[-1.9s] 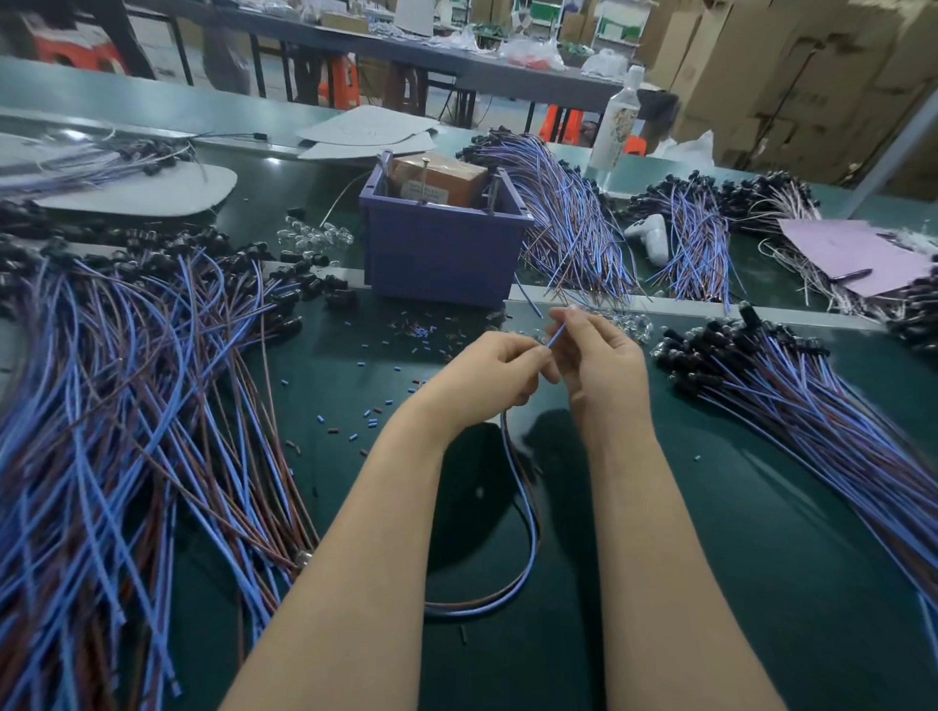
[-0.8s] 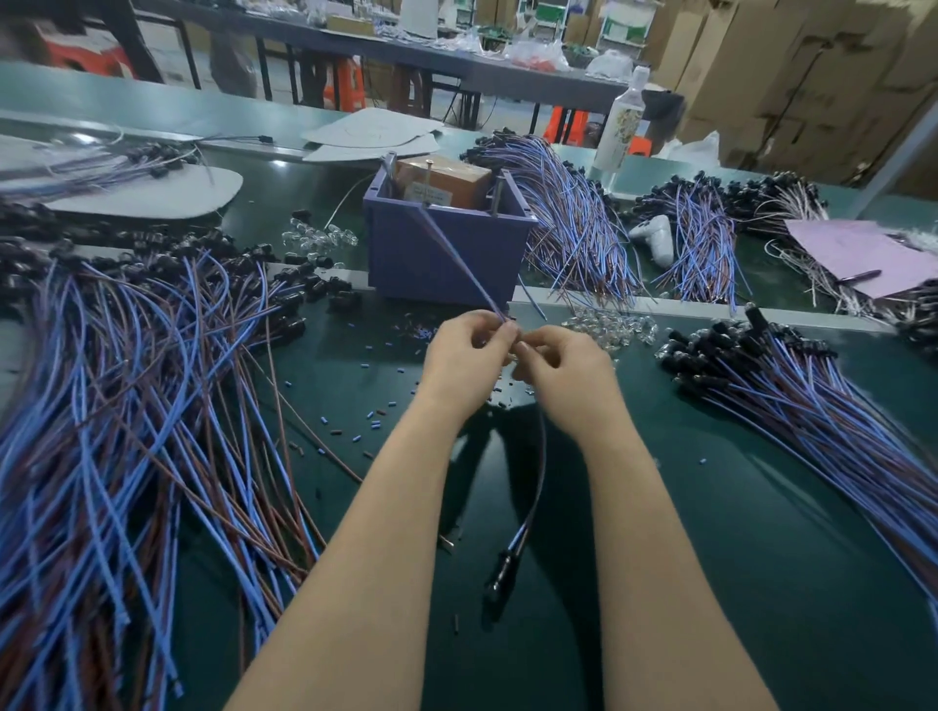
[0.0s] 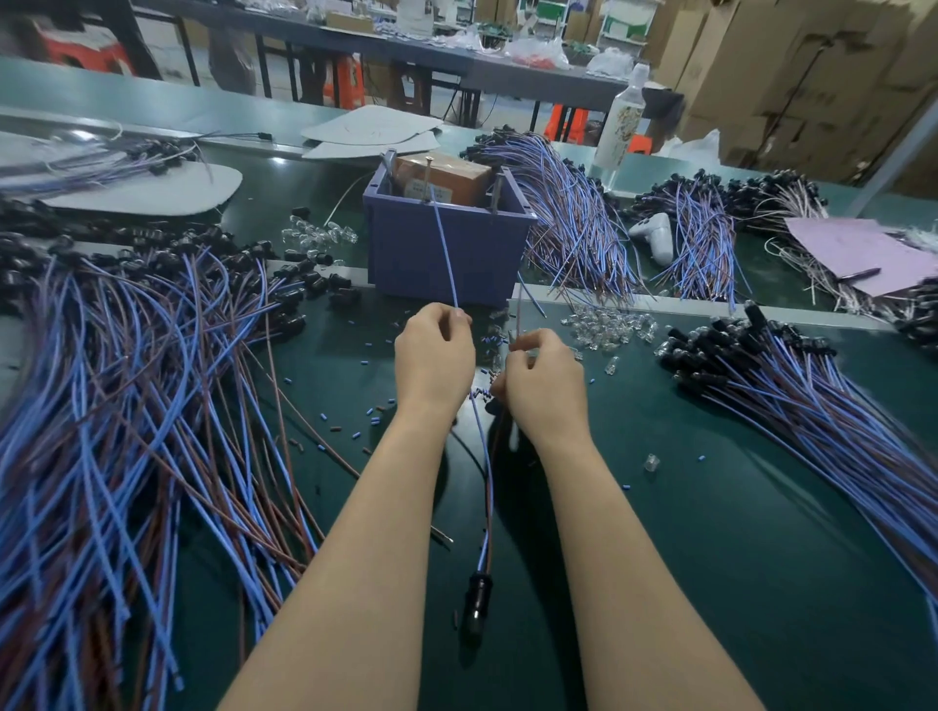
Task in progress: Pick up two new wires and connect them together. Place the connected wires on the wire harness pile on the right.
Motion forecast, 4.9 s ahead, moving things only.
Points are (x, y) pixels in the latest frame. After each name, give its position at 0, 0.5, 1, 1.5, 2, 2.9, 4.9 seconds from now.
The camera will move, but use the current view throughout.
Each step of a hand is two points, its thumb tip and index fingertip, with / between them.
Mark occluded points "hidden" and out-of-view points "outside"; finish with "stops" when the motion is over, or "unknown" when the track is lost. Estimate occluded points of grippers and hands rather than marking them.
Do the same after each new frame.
blue and brown wire pair with black bulb socket: (481, 410) (486, 409) (487, 409) (485, 410) (484, 412) (503, 410) hidden
left hand: (453, 305)/(470, 318) (450, 303)/(464, 324) (452, 309)/(470, 327) (453, 310)/(470, 329) (456, 308)/(472, 327) (482, 305)/(500, 320) (674, 202)/(688, 187)
right hand: (517, 354)/(504, 345) (515, 354)/(507, 347) (513, 353)/(504, 346) (510, 354)/(498, 348) (508, 356)/(496, 350) (509, 340)/(494, 339) (589, 340)/(609, 353)

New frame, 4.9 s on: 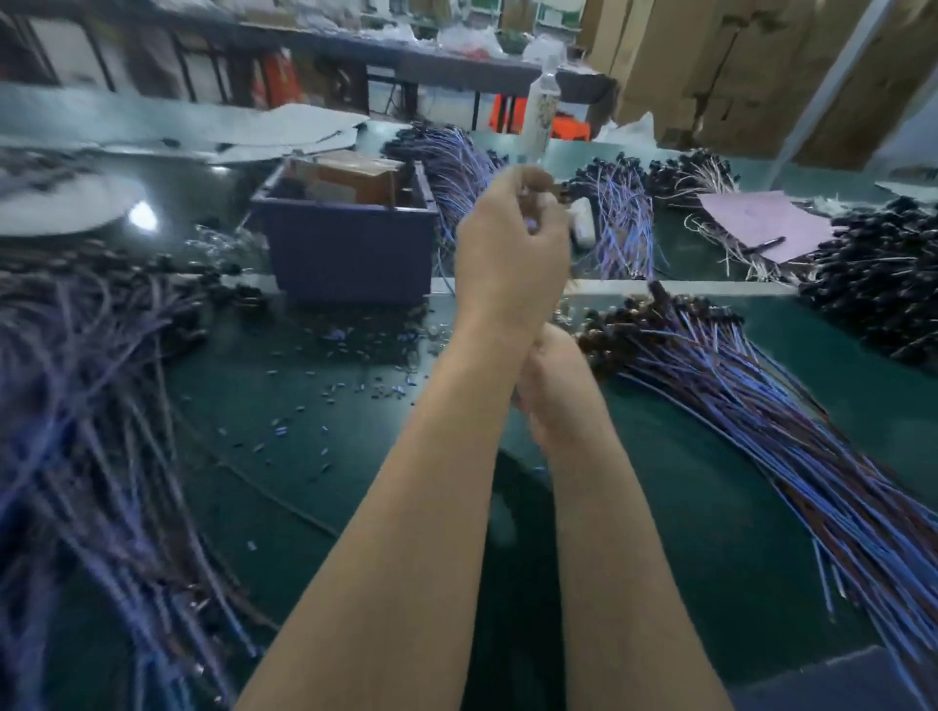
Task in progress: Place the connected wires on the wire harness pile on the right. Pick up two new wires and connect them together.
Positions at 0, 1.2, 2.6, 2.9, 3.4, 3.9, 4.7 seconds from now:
blue and brown wire pair with black bulb socket: hidden (337, 316) (310, 239) (345, 244) (375, 278) (400, 296) (390, 382)
left hand: (546, 192)/(558, 177) (315, 325)/(306, 337) (181, 220)/(193, 193) (253, 241)/(252, 217) (227, 263)/(236, 241) (273, 274)/(283, 258) (455, 327)/(463, 315)
right hand: (489, 333)/(502, 346) (439, 277)/(414, 278) (562, 284)/(481, 268) (509, 313)/(440, 323) (441, 339)/(429, 289) (521, 276)/(464, 285) (469, 303)/(443, 322)

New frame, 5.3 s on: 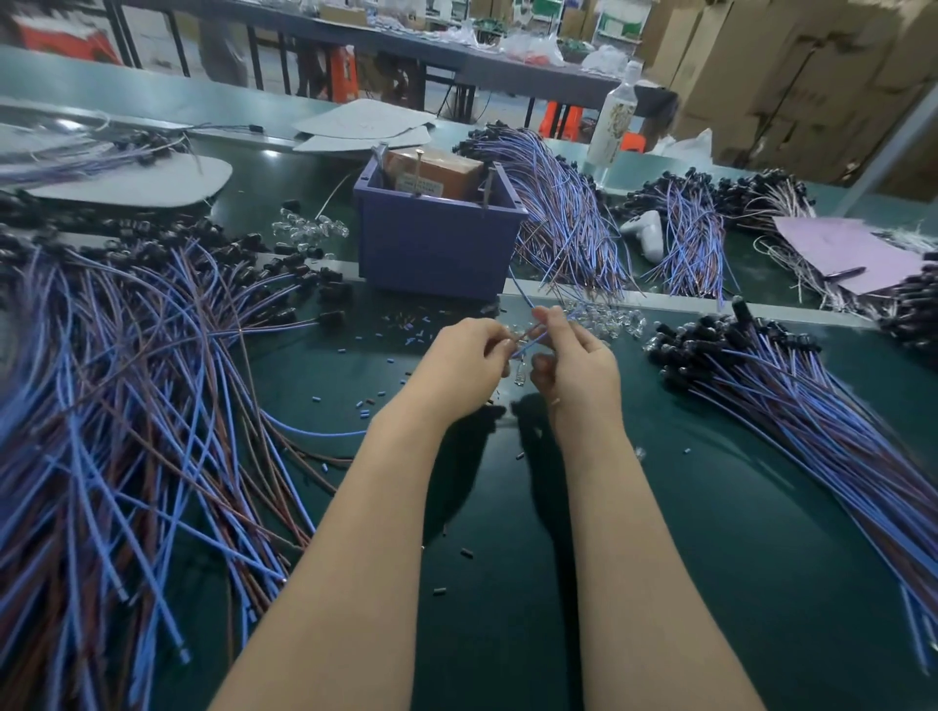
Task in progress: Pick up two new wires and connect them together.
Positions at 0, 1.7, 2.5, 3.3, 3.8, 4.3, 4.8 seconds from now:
blue and brown wire pair with black bulb socket: (390, 418) (580, 267) (491, 381) (470, 393) (483, 397) (470, 396) (471, 389)
left hand: (505, 337)/(514, 359) (444, 153)/(463, 171) (451, 297)/(460, 295) (435, 299)/(437, 287) (436, 299)/(439, 292) (440, 303)/(444, 293) (441, 307)/(445, 296)
right hand: (548, 309)/(531, 313) (554, 227)/(528, 259) (527, 322)/(534, 295) (480, 344)/(510, 288) (534, 313)/(514, 310) (479, 316)/(495, 280) (500, 321)/(522, 271)

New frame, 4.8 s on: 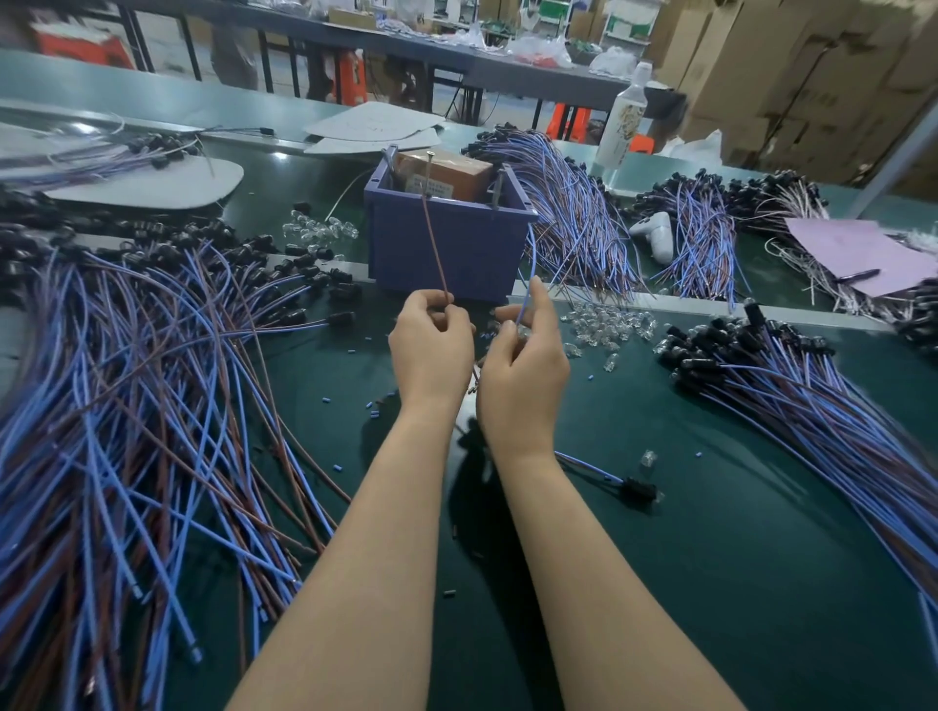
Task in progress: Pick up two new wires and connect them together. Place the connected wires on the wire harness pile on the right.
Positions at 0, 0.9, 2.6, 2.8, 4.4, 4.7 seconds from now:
blue and brown wire pair with black bulb socket: (481, 390) (484, 396) (925, 341) (914, 388) hidden hidden
left hand: (451, 308)/(454, 296) (455, 308)/(461, 297) (892, 263)/(904, 295) (911, 330)/(907, 329) unknown
right hand: (510, 321)/(533, 272) (498, 320)/(499, 285) outside outside/(930, 420) unknown

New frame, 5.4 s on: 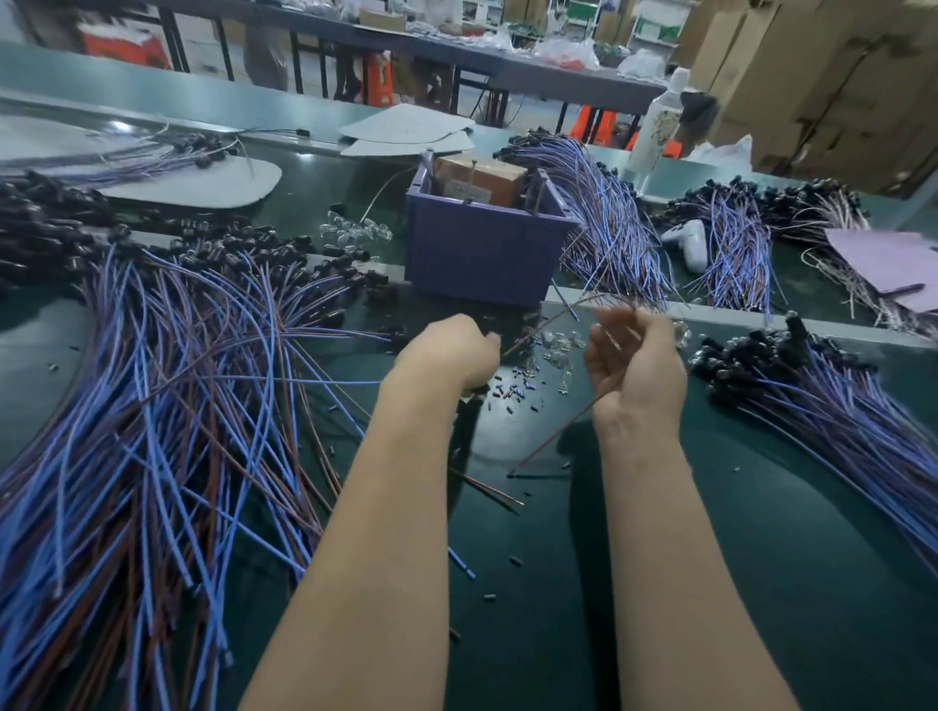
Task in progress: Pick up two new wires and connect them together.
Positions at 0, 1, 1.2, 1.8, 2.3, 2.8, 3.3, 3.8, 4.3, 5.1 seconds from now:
blue and brown wire pair with black bulb socket: (516, 344) (507, 369) (559, 350) (607, 305) (668, 322) (714, 365) (634, 383) (561, 339) (540, 379) (524, 383)
left hand: (493, 332)/(469, 359) (591, 335)/(582, 303) (570, 352)/(568, 363) (576, 323)/(581, 330) (549, 318)/(552, 329) (475, 304)/(480, 312) (550, 313)/(553, 311) (478, 289)/(485, 289) (524, 318)/(530, 318) (501, 310)/(512, 302)
right hand: (624, 314)/(612, 310) (604, 299)/(585, 300) (650, 295)/(634, 297) (599, 293)/(565, 303) (593, 302)/(576, 310) (669, 325)/(650, 328) (572, 319)/(554, 322) (551, 301)/(539, 301) (531, 328)/(526, 329) (533, 337)/(531, 309)

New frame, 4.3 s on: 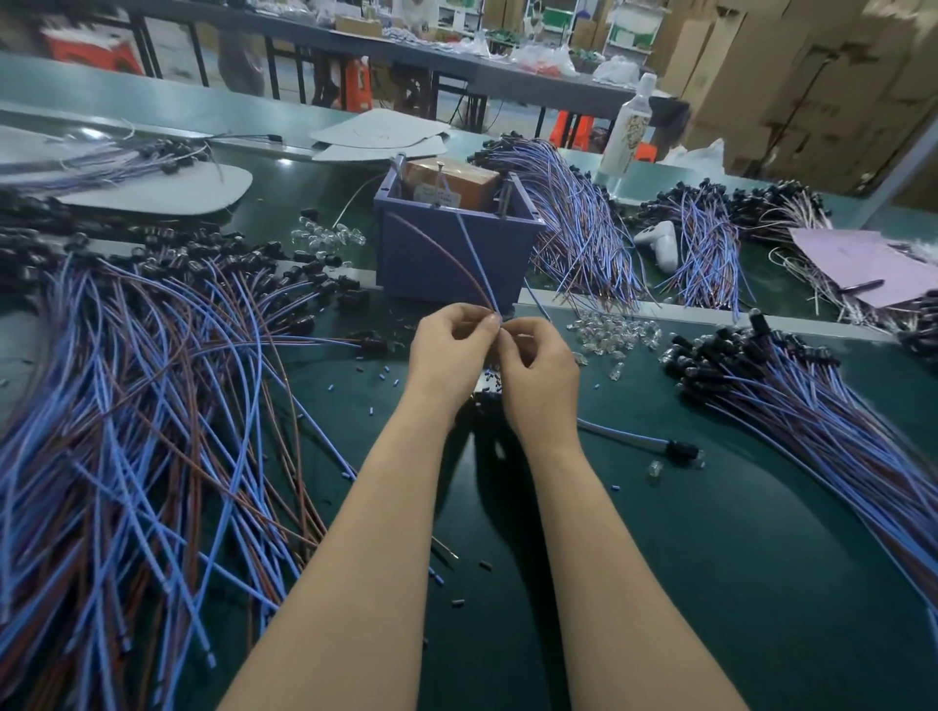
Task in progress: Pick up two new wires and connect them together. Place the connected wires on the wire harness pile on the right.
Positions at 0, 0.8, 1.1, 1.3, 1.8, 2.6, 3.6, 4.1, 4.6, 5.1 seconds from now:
blue and brown wire pair with black bulb socket: (510, 381) (496, 386) (494, 385) (493, 385) (492, 386) (495, 381) (914, 470) hidden hidden hidden
left hand: (493, 321)/(499, 321) (470, 314)/(482, 305) (468, 315)/(477, 306) (469, 315)/(478, 309) (471, 318)/(479, 313) (484, 311)/(495, 309) (880, 404)/(885, 409) (757, 268)/(769, 272) (306, 237)/(313, 214) (346, 233)/(354, 211)
right hand: (500, 331)/(495, 332) (503, 339)/(500, 311) (500, 340)/(496, 312) (499, 340)/(495, 316) (496, 341)/(492, 326) (495, 339)/(486, 333) (937, 477)/(906, 455) unknown

